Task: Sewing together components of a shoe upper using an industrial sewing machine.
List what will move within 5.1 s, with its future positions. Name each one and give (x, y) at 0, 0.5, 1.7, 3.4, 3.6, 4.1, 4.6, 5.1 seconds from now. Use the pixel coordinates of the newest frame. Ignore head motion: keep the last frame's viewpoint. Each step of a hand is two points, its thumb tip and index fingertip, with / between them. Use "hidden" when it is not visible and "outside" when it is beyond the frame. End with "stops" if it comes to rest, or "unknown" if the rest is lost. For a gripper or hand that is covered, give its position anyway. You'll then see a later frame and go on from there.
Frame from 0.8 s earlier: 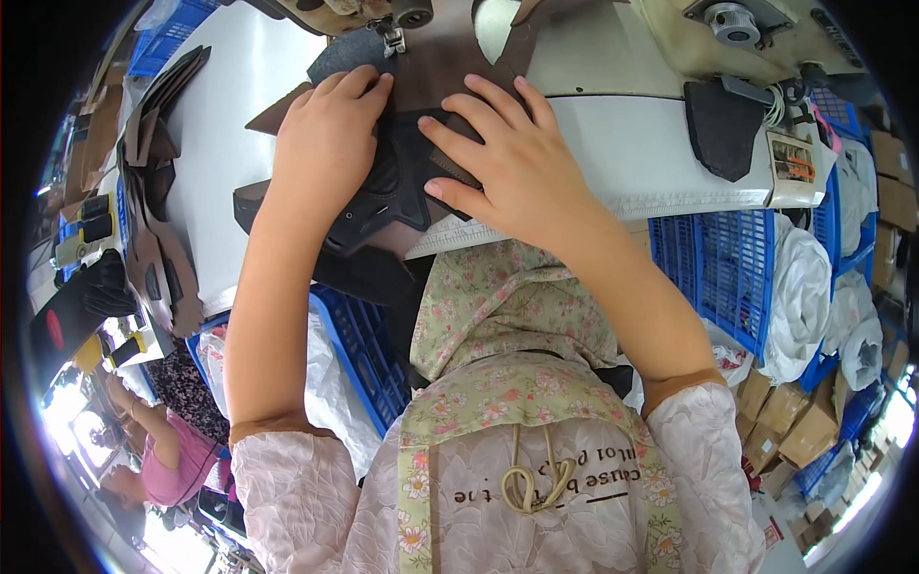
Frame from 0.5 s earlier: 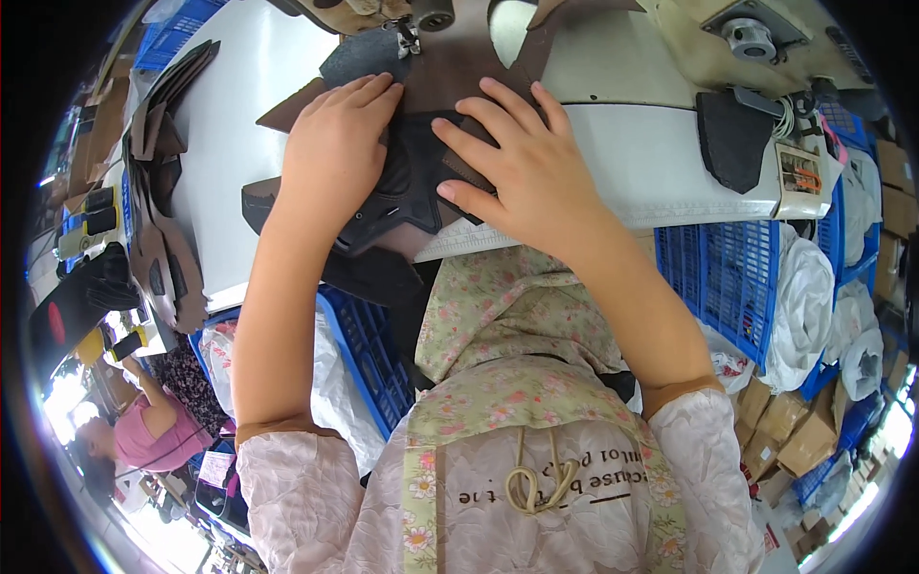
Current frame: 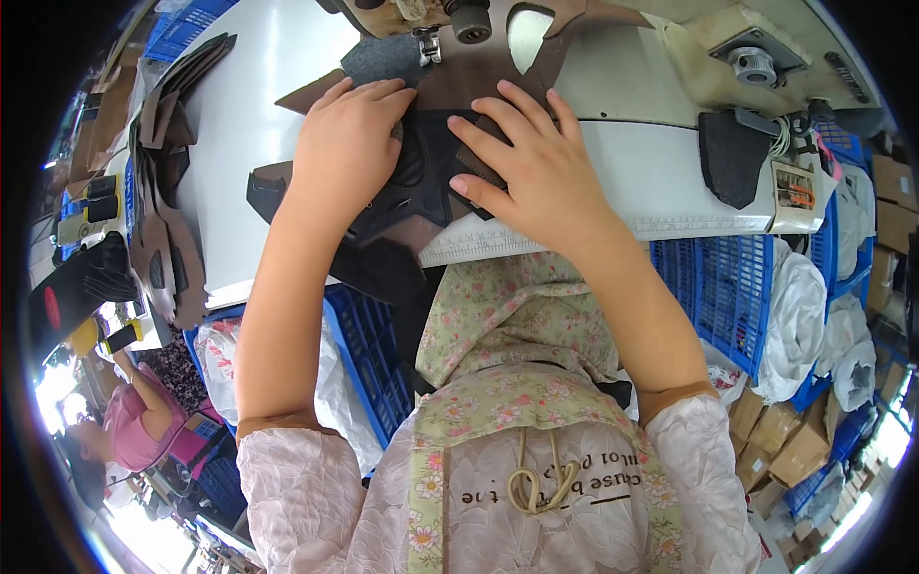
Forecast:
brown and black shoe upper: (428, 158) (425, 146) (464, 138) (477, 123) (480, 121) (483, 123) (483, 114) (494, 104)
left hand: (376, 127)/(410, 86) (383, 105)/(402, 71) (443, 173)/(417, 87) (403, 110)/(425, 92) (395, 116)/(422, 94) (379, 113)/(413, 92) (387, 92)/(412, 71) (394, 104)/(412, 83)
right hand: (461, 183)/(463, 128) (456, 165)/(461, 113) (489, 118)/(476, 91) (433, 155)/(446, 131) (429, 159)/(443, 126) (425, 160)/(440, 119) (412, 140)/(433, 93) (434, 134)/(440, 100)

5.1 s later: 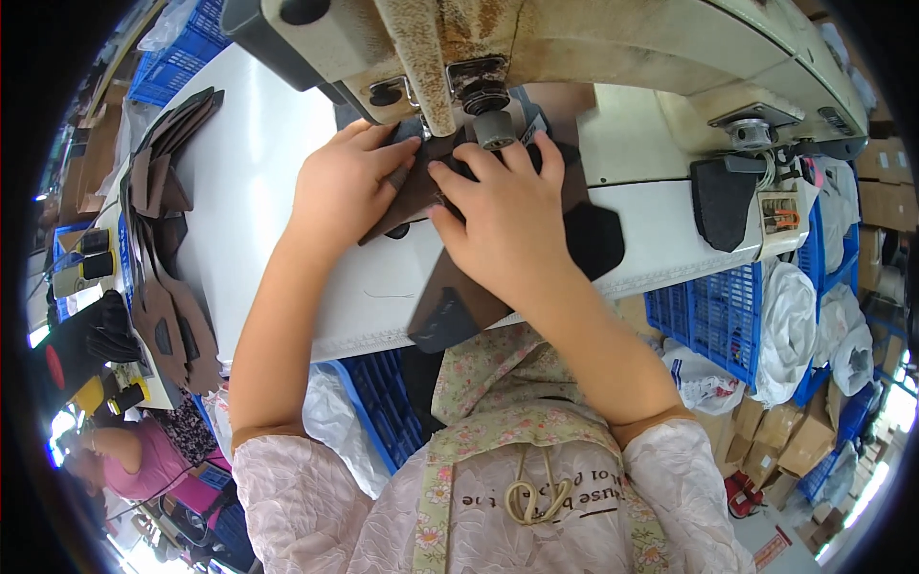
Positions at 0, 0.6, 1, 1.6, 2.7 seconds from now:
brown and black shoe upper: (495, 172) (467, 163) (459, 163) (462, 162) (462, 155)
left hand: (395, 174)/(411, 151) (403, 168)/(396, 136) (403, 166)/(391, 123) (406, 167)/(390, 125) (403, 150)/(390, 118)
right hand: (440, 208)/(443, 172) (439, 221)/(431, 198) (455, 222)/(440, 201) (461, 227)/(446, 210) (450, 212)/(436, 192)

